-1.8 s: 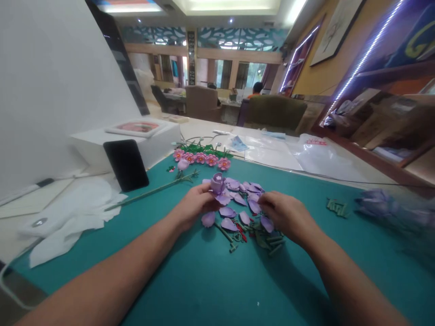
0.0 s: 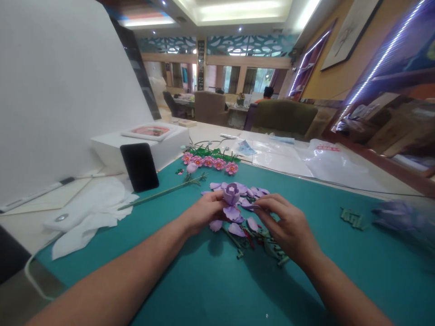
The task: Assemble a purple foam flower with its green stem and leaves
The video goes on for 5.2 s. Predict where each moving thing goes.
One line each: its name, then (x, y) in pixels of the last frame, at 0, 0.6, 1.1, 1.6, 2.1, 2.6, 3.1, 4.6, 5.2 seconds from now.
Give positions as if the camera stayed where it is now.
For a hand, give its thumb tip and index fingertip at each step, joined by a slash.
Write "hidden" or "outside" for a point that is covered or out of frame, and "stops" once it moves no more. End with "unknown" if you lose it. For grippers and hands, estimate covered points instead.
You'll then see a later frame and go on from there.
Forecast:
purple flower head: (232, 196) (235, 197) (236, 197) (237, 198) (240, 199) (242, 201) (241, 200) (231, 189) (233, 190)
purple petal: (252, 206) (245, 209) (245, 208) (245, 210) (244, 211) (246, 209) (244, 209) hidden hidden
purple petal: hidden hidden hidden hidden hidden hidden hidden (267, 212) (256, 209)
left hand: (238, 206)/(239, 202) (240, 205)/(237, 208) (241, 205)/(240, 207) (242, 208)/(241, 210) (243, 208)/(243, 212) (243, 216)/(243, 202) (243, 217)/(243, 203) (234, 200)/(232, 194) (236, 202)/(235, 197)
right hand: (258, 208)/(252, 209) (253, 214)/(246, 212) (252, 216)/(245, 213) (252, 215)/(244, 214) (252, 216)/(244, 216) (252, 213)/(248, 213) (250, 214)/(244, 213) (268, 206)/(262, 204) (256, 214)/(253, 211)

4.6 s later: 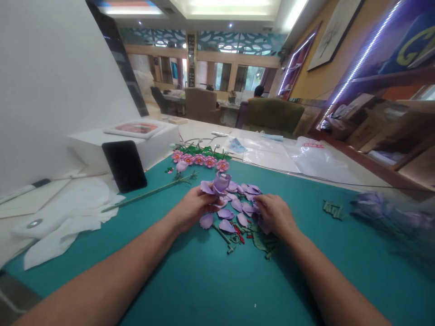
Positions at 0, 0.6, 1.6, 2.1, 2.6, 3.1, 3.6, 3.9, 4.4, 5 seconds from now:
purple petal: (257, 207) (246, 206) (246, 202) (237, 203) (237, 204) (234, 205) (234, 207) (233, 207) (232, 208) (230, 206)
left hand: (223, 197)/(222, 192) (225, 199)/(225, 195) (227, 202)/(228, 200) (228, 205)/(230, 204) (229, 206)/(230, 204) (230, 205)/(229, 203) (232, 206)/(229, 201) (233, 207)/(231, 202) (234, 207)/(232, 202) (229, 205)/(229, 199)
right hand: (257, 202)/(252, 201) (246, 210)/(244, 207) (247, 203)/(247, 202) (244, 204)/(243, 206) (244, 205)/(242, 208) (242, 208)/(239, 210) (241, 211)/(238, 214) (240, 212)/(236, 215) (240, 212)/(234, 215) (237, 214)/(231, 215)

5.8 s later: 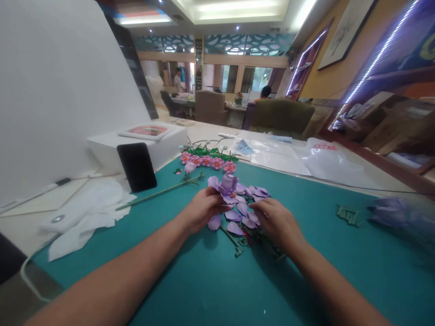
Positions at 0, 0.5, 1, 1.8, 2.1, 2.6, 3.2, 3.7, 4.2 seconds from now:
purple flower head: (228, 186) (227, 186) (227, 185) (227, 189) (228, 190) (233, 196) (235, 198) stops
purple petal: (215, 222) (215, 222) (217, 227) (241, 205) (249, 204) (242, 208) stops
left hand: (230, 200)/(231, 193) (229, 199)/(230, 193) (230, 200)/(231, 193) (232, 203)/(236, 198) (233, 206)/(236, 200) (236, 210)/(239, 203) (237, 212)/(241, 204) stops
right hand: (255, 209)/(247, 209) (233, 228)/(223, 217) (223, 239)/(216, 235) (242, 215)/(236, 217) (255, 207)/(253, 208) (252, 213)/(247, 214) (250, 213)/(246, 213) stops

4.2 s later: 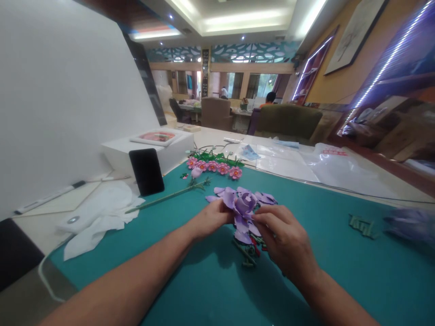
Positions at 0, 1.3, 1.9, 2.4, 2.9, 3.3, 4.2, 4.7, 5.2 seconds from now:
purple flower head: (243, 204) (247, 201) (234, 191) (235, 190) (233, 189) (235, 194) (238, 197) (238, 201) (237, 195)
purple petal: hidden hidden (249, 214) (249, 214) (247, 206) (261, 205) (260, 213) (262, 215) (258, 217)
left hand: (243, 219)/(247, 213) (249, 214)/(248, 202) (239, 202)/(237, 199) (239, 201)/(239, 199) (237, 200)/(239, 199) (241, 206)/(243, 205) (244, 212)/(247, 210) (246, 217)/(248, 212) (244, 210)/(246, 209)
right hand: (257, 219)/(252, 223) (258, 218)/(250, 215) (264, 210)/(257, 207) (252, 215)/(251, 211) (250, 211)/(248, 212) (263, 210)/(266, 212) (266, 218)/(262, 218) (270, 220)/(265, 218) (267, 221)/(260, 221)

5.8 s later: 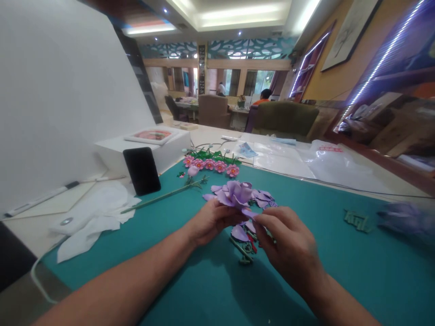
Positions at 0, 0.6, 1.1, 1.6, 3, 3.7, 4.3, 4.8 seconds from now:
purple petal: hidden hidden hidden hidden (271, 210) (264, 207) (260, 209) (250, 214)
left hand: (242, 208)/(244, 206) (242, 209)/(243, 209) (243, 208)/(245, 208) (240, 204)/(238, 200) (230, 198)/(229, 193) (234, 202)/(234, 197) (233, 206)/(232, 197) (235, 207)/(230, 200)
right hand: (259, 221)/(252, 222) (258, 223)/(252, 224) (257, 223)/(251, 224) (248, 226)/(239, 220) (273, 211)/(272, 213) (267, 205)/(270, 203) (260, 212)/(263, 215) (259, 221)/(258, 229)

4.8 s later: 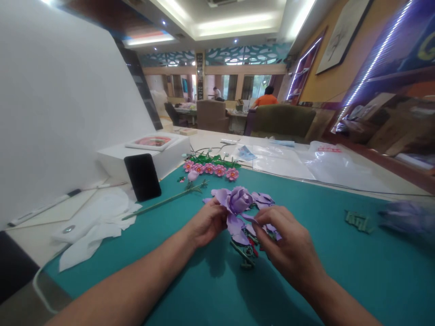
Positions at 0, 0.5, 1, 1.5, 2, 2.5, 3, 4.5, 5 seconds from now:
purple flower head: (236, 203) (237, 204) (237, 205) (238, 204) (239, 205) (239, 206) (245, 229) (218, 194) (217, 189)
left hand: (234, 211)/(230, 204) (236, 210)/(232, 203) (235, 214)/(233, 201) (235, 214)/(233, 204) (236, 215)/(233, 204) (235, 214)/(232, 204) (237, 231)/(235, 218) (217, 198)/(221, 188) (218, 194)/(221, 183)
right hand: (258, 224)/(258, 231) (257, 224)/(254, 234) (256, 226)/(253, 235) (256, 225)/(253, 235) (256, 224)/(252, 235) (252, 228)/(250, 235) (264, 212)/(257, 214) (276, 202)/(269, 201) (283, 205)/(275, 200)

